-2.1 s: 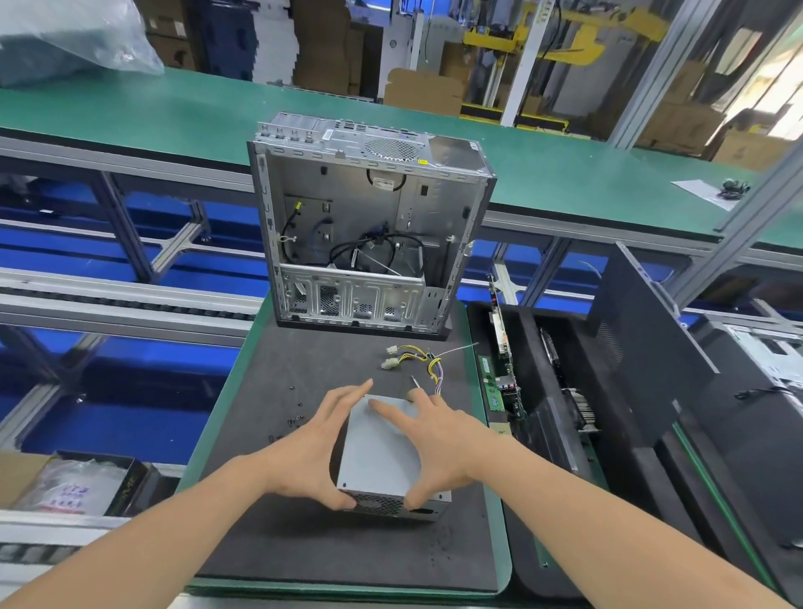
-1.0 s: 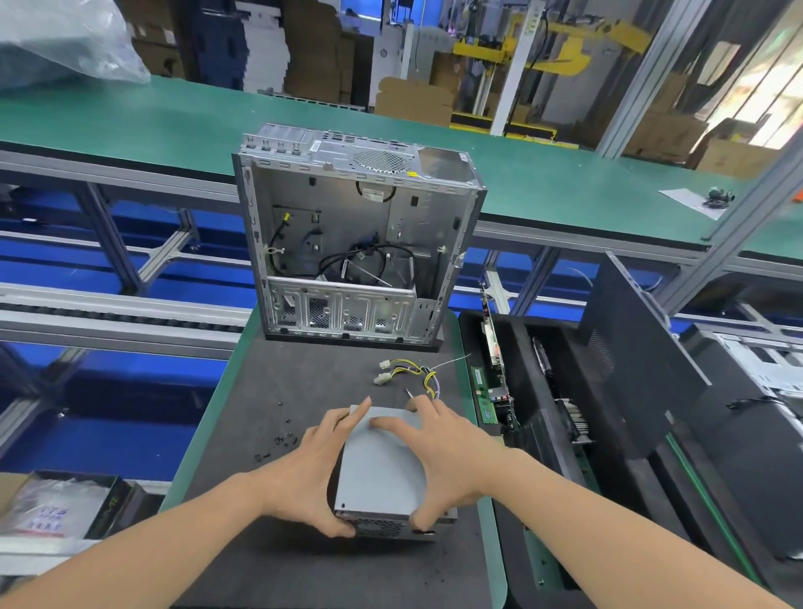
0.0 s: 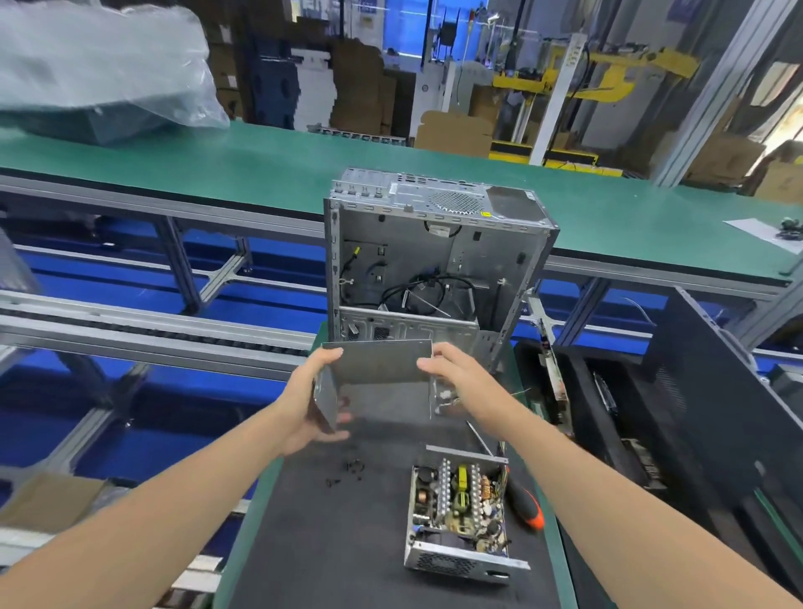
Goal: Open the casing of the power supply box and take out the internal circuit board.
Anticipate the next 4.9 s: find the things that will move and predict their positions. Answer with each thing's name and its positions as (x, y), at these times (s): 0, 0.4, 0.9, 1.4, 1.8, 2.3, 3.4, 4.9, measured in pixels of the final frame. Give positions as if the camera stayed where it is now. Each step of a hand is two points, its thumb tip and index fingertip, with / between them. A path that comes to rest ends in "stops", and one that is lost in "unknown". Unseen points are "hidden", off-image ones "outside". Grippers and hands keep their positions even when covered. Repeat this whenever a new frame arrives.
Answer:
grey U-shaped metal power supply cover: (379, 368) (363, 370) (365, 381) (364, 388) (367, 392) (360, 411) stops
left hand: (348, 356)/(346, 370) (329, 377)/(327, 355) (324, 373)/(326, 375) (318, 382)/(325, 371) (326, 381)/(331, 379) (318, 410)/(321, 418) (320, 463)/(335, 464) (475, 537)/(468, 539)
right hand: (418, 360)/(418, 360) (398, 354)/(395, 366) (359, 426)/(353, 422) (362, 438)/(354, 426) (362, 438)/(356, 426) (354, 458)/(352, 457) (363, 466)/(347, 457) (494, 531)/(492, 524)

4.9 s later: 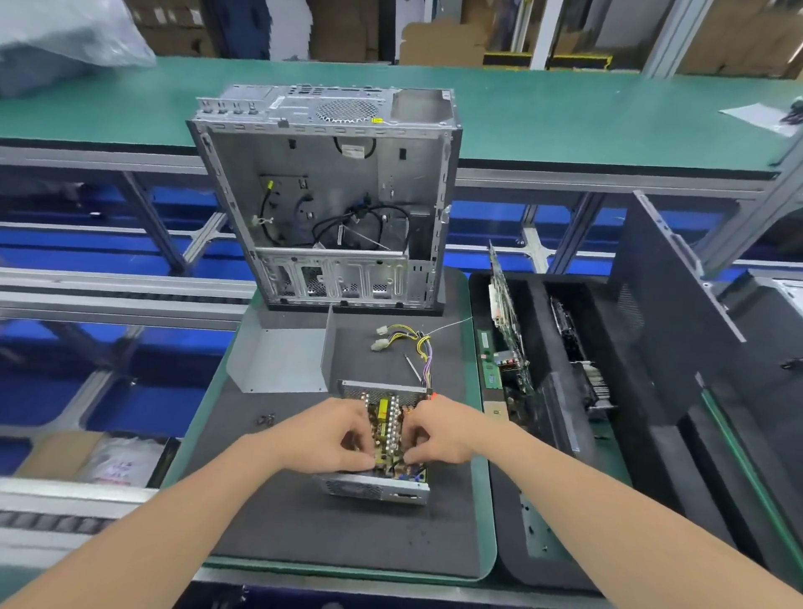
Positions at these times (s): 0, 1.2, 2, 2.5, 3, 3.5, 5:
left hand: (375, 463)/(365, 465) (358, 453)/(352, 453) (357, 460)/(354, 460) (395, 442)/(399, 434) (392, 442)/(396, 439) (391, 434)/(388, 424) (337, 460)/(331, 463)
right hand: (406, 457)/(409, 450) (403, 463)/(402, 470) (443, 461)/(434, 457) (428, 464)/(435, 467) (428, 449)/(434, 454) (419, 445)/(421, 435) (371, 463)/(375, 462)

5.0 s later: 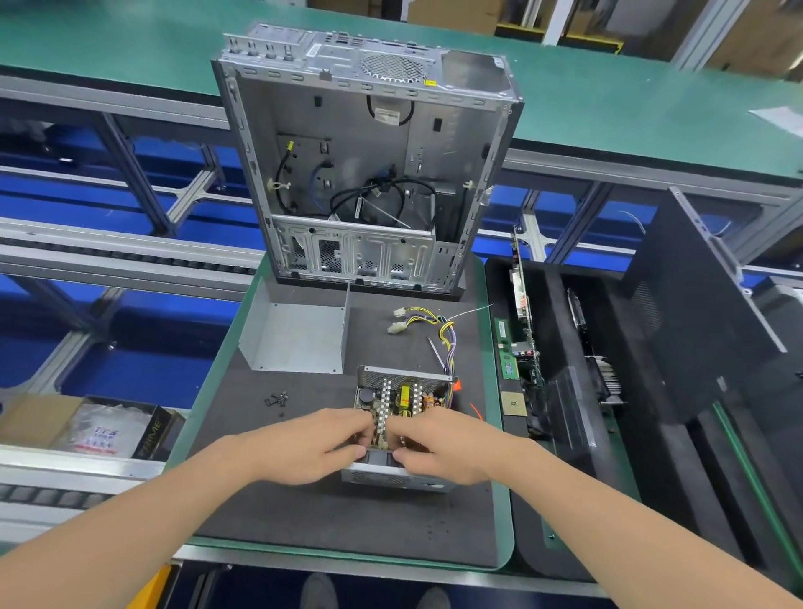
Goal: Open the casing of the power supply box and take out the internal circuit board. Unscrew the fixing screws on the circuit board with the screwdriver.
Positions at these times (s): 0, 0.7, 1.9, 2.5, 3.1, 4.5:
orange and black screwdriver: (454, 384) (454, 384) (491, 308) (368, 332) (329, 330) (339, 338)
left hand: (363, 449)/(357, 452) (373, 408)/(377, 411) (331, 382)/(349, 380) (318, 415)/(356, 385) (322, 392)/(342, 386) (325, 394)/(353, 389)
right hand: (399, 453)/(405, 453) (478, 396)/(496, 393) (496, 295)/(509, 304) (388, 323)/(404, 328) (336, 350)/(338, 339) (345, 344)/(355, 338)

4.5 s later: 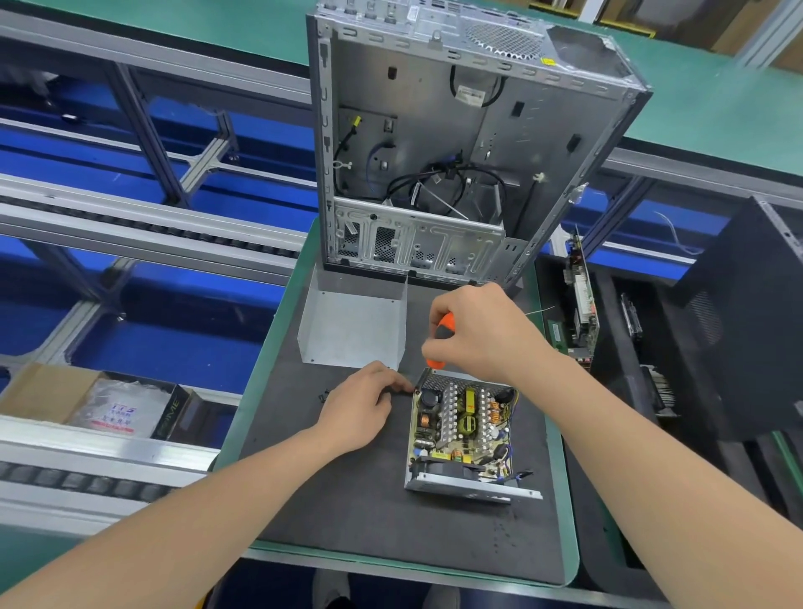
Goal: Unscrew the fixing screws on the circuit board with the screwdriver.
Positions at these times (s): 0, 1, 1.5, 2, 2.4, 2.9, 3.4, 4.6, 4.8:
left hand: (381, 393)/(412, 389) (393, 389)/(416, 384) (450, 371)/(448, 357) (443, 371)/(447, 368) (443, 369)/(445, 358) (447, 375)/(444, 368) (448, 368)/(444, 360) (446, 374)/(431, 375) (445, 377)/(440, 373)
right hand: (428, 348)/(438, 342) (433, 366)/(427, 349) (427, 356)/(434, 347) (396, 312)/(436, 323) (442, 354)/(438, 342) (403, 337)/(427, 318) (449, 353)/(438, 349) (443, 360)/(435, 360) (421, 370)/(424, 354)

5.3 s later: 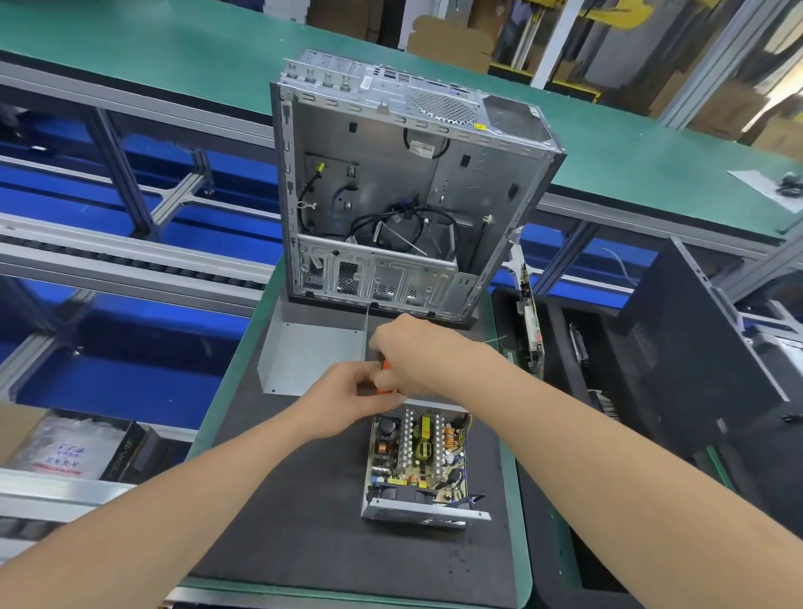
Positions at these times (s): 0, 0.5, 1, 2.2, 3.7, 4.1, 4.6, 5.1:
orange and black screwdriver: (385, 369) (378, 368) (384, 372) (390, 376) (381, 384) (375, 376) (375, 384) (388, 384)
left hand: (400, 398)/(400, 392) (395, 402)/(391, 400) (398, 394)/(398, 387) (399, 399)/(391, 400) (409, 401)/(400, 383) (397, 396)/(390, 392) (399, 402)/(396, 391) (347, 421)/(364, 404)
right hand: (388, 374)/(394, 368) (354, 377)/(378, 361) (396, 377)/(387, 370) (394, 385)/(391, 387) (357, 342)/(395, 350) (389, 378)/(380, 376) (354, 352)/(395, 359) (400, 374)/(385, 387)

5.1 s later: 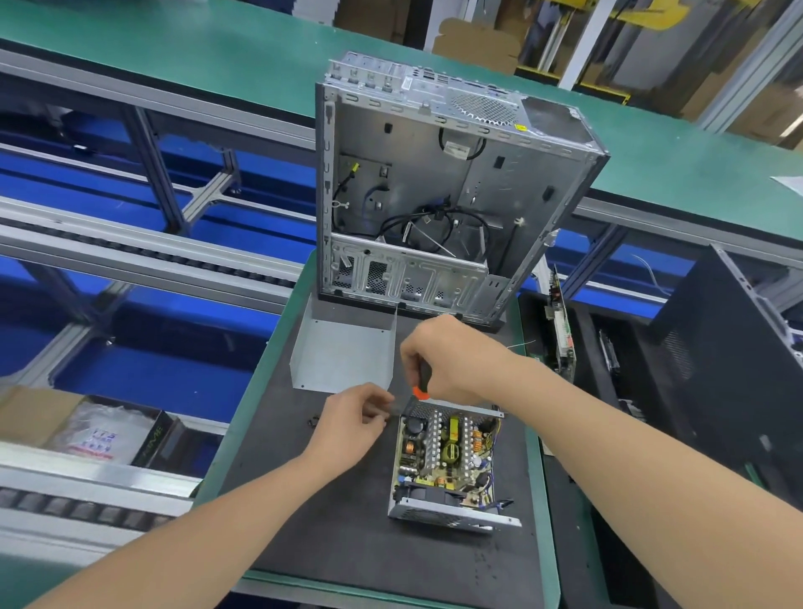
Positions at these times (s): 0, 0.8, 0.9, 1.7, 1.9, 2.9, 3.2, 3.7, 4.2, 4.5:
orange and black screwdriver: (422, 384) (425, 381) (423, 377) (414, 387) (417, 389) (530, 405) (569, 430) (596, 441) stops
left hand: (375, 420)/(393, 403) (393, 427)/(395, 426) (375, 418)/(377, 419) (325, 462)/(330, 459) (316, 453)/(321, 449) (449, 415)/(469, 419) (484, 420)/(521, 397) (503, 392)/(519, 403) (514, 462)/(545, 456) (504, 460)/(534, 461)
right hand: (433, 374)/(418, 386) (436, 377)/(421, 380) (437, 373)/(421, 376) (422, 389)/(411, 383) (423, 393)/(414, 385) (526, 391)/(529, 394) (563, 416)/(567, 420) (591, 428)/(596, 428) (594, 433)/(592, 429) (601, 432)/(593, 427)

